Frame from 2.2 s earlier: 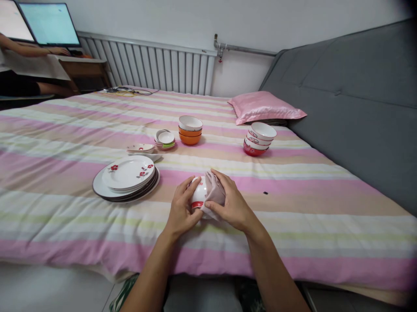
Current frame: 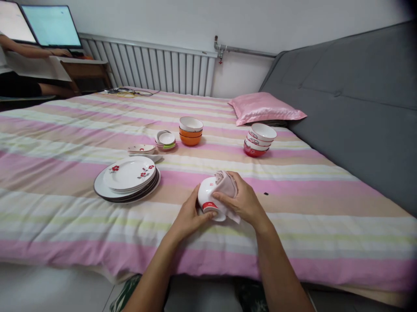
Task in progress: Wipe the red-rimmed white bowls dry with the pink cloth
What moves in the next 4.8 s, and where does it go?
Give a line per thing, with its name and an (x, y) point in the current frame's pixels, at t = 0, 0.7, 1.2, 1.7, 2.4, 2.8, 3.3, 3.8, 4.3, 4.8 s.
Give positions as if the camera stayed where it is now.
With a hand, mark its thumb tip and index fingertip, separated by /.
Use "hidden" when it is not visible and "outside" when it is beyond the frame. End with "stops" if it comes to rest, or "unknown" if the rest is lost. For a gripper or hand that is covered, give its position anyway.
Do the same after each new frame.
white bowl with red base and flower pattern: (213, 198) (208, 196) (206, 194) (205, 193) (204, 193) (207, 193) (208, 193) (206, 193) (201, 192) (208, 197)
pink cloth: (226, 190) (216, 191) (220, 191) (222, 192) (219, 194) (235, 187) (261, 183) (229, 175) (210, 198) (210, 220)
right hand: (213, 193)/(221, 174) (205, 197)/(213, 172) (209, 202)/(219, 173) (211, 202)/(222, 172) (227, 209)/(217, 173) (242, 182)/(235, 170) (278, 182)/(274, 173) (225, 190)/(216, 177) (207, 212)/(205, 183) (205, 195)/(214, 177)

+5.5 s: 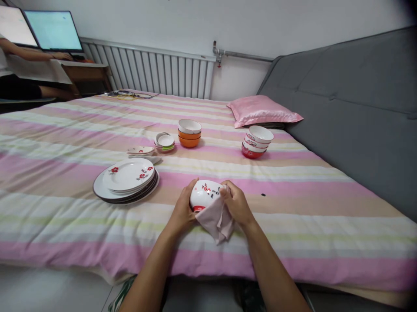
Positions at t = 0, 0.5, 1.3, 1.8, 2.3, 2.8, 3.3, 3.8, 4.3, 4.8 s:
white bowl with red base and flower pattern: (207, 196) (215, 191) (211, 193) (217, 192) (223, 191) (222, 194) (221, 194) (223, 193) (218, 193) (228, 192)
pink cloth: (216, 218) (214, 215) (206, 216) (213, 213) (221, 215) (214, 219) (215, 217) (219, 216) (214, 219) (228, 219)
left hand: (210, 210)/(197, 180) (207, 201)/(200, 183) (208, 213)/(198, 181) (208, 211)/(202, 190) (213, 215)/(214, 194) (212, 205)/(205, 192) (213, 211)/(206, 196) (216, 212)/(206, 196) (208, 198)/(203, 194) (208, 203)/(208, 199)
right hand: (220, 187)/(221, 193) (222, 203)/(218, 197) (205, 218)/(207, 208) (213, 212)/(212, 203) (224, 210)/(222, 200) (213, 220)/(215, 210) (214, 216)/(217, 207) (219, 210)/(221, 201) (212, 218)/(214, 206) (230, 208)/(228, 195)

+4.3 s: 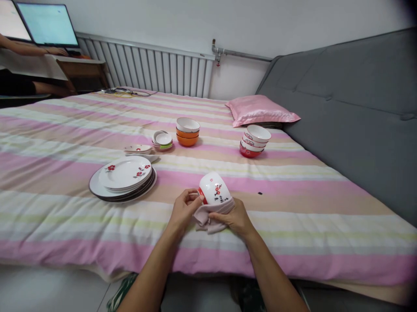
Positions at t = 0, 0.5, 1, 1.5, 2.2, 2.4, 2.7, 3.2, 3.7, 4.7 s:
white bowl with red base and flower pattern: (215, 192) (225, 190) (225, 190) (218, 191) (217, 190) (218, 189) (223, 185) (222, 196) (219, 203) (216, 195)
pink cloth: (211, 217) (225, 217) (223, 213) (214, 217) (214, 216) (216, 216) (227, 202) (235, 197) (232, 198) (219, 217)
left hand: (205, 196)/(200, 192) (205, 201)/(205, 197) (215, 214)/(210, 186) (212, 211)/(203, 184) (210, 210)/(201, 183) (210, 209)/(201, 183) (209, 206)/(201, 186) (205, 200)/(204, 189) (217, 212)/(209, 187) (216, 217)/(202, 183)
right hand: (209, 216)/(211, 204) (227, 206)/(225, 193) (226, 206)/(223, 192) (213, 212)/(212, 195) (214, 212)/(213, 198) (216, 210)/(216, 195) (229, 194)/(229, 185) (242, 189)/(234, 187) (233, 189)/(226, 187) (219, 212)/(225, 190)

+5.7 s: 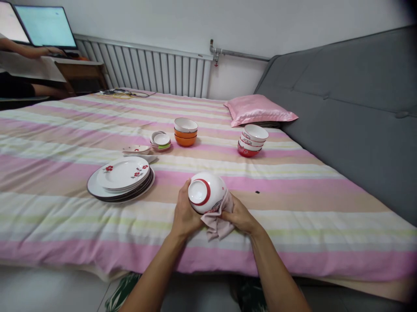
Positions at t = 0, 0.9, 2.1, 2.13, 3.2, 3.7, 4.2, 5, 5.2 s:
white bowl with red base and flower pattern: (207, 193) (215, 202) (215, 202) (215, 202) (208, 205) (207, 206) (205, 204) (205, 210) (204, 210)
pink cloth: (219, 218) (256, 196) (232, 190) (232, 188) (215, 189) (210, 190) (214, 192) (211, 191) (212, 189)
left hand: (212, 212)/(189, 180) (212, 222)/(204, 186) (213, 221)/(206, 188) (213, 221)/(206, 188) (211, 218)/(206, 188) stops
right hand: (215, 215)/(214, 194) (255, 196)/(255, 191) (238, 185)/(234, 174) (240, 183)/(236, 173) (215, 205)/(209, 190) (212, 203)/(205, 186) (213, 204)/(213, 188) (210, 206)/(203, 187) (208, 202)/(204, 185)

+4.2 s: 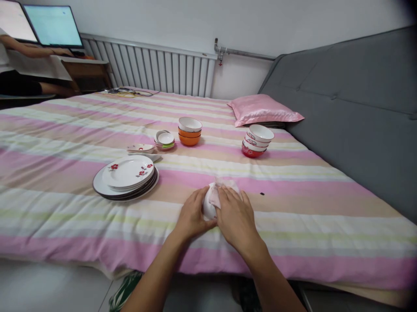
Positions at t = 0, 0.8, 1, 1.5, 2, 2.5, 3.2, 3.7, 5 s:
white bowl with red base and flower pattern: (210, 205) (210, 210) (209, 210) (212, 202) (211, 203) (208, 211) (211, 203) (218, 201) (229, 201)
left hand: (216, 218)/(211, 188) (212, 216)/(211, 187) (214, 216)/(211, 188) (217, 218)/(211, 188) (214, 217)/(211, 188) (208, 211)/(210, 188) (215, 216)/(212, 187) (220, 220)/(211, 187) (210, 210)/(208, 188)
right hand: (219, 204)/(218, 188) (215, 206)/(208, 187) (213, 202)/(209, 184) (222, 204)/(220, 188) (221, 213)/(215, 193) (209, 203)/(206, 187) (215, 192)/(212, 180) unknown

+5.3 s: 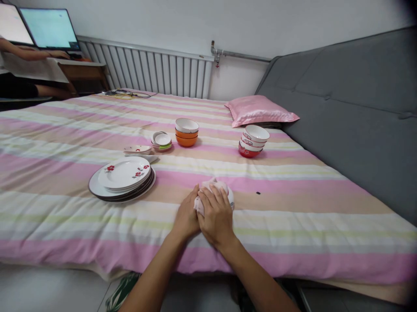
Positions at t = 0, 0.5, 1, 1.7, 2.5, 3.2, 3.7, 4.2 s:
white bowl with red base and flower pattern: (227, 198) (226, 195) (211, 199) (215, 201) (219, 201) (206, 185) (208, 188) hidden
pink cloth: (210, 192) (207, 190) (223, 199) (232, 203) (241, 204) (245, 191) (215, 194) (210, 196)
left hand: (206, 208)/(203, 187) (207, 209)/(208, 192) (216, 220)/(206, 188) (216, 219)/(206, 187) (210, 201)/(214, 200) (213, 201)/(211, 195) (219, 206)/(218, 207) (216, 209)/(212, 214)
right hand: (198, 207)/(197, 192) (200, 194)/(199, 186) (222, 182)/(217, 184) (227, 187)/(224, 185) (233, 188)/(228, 184) (258, 179)/(247, 171) (215, 194)/(215, 170) (203, 197)/(198, 182)

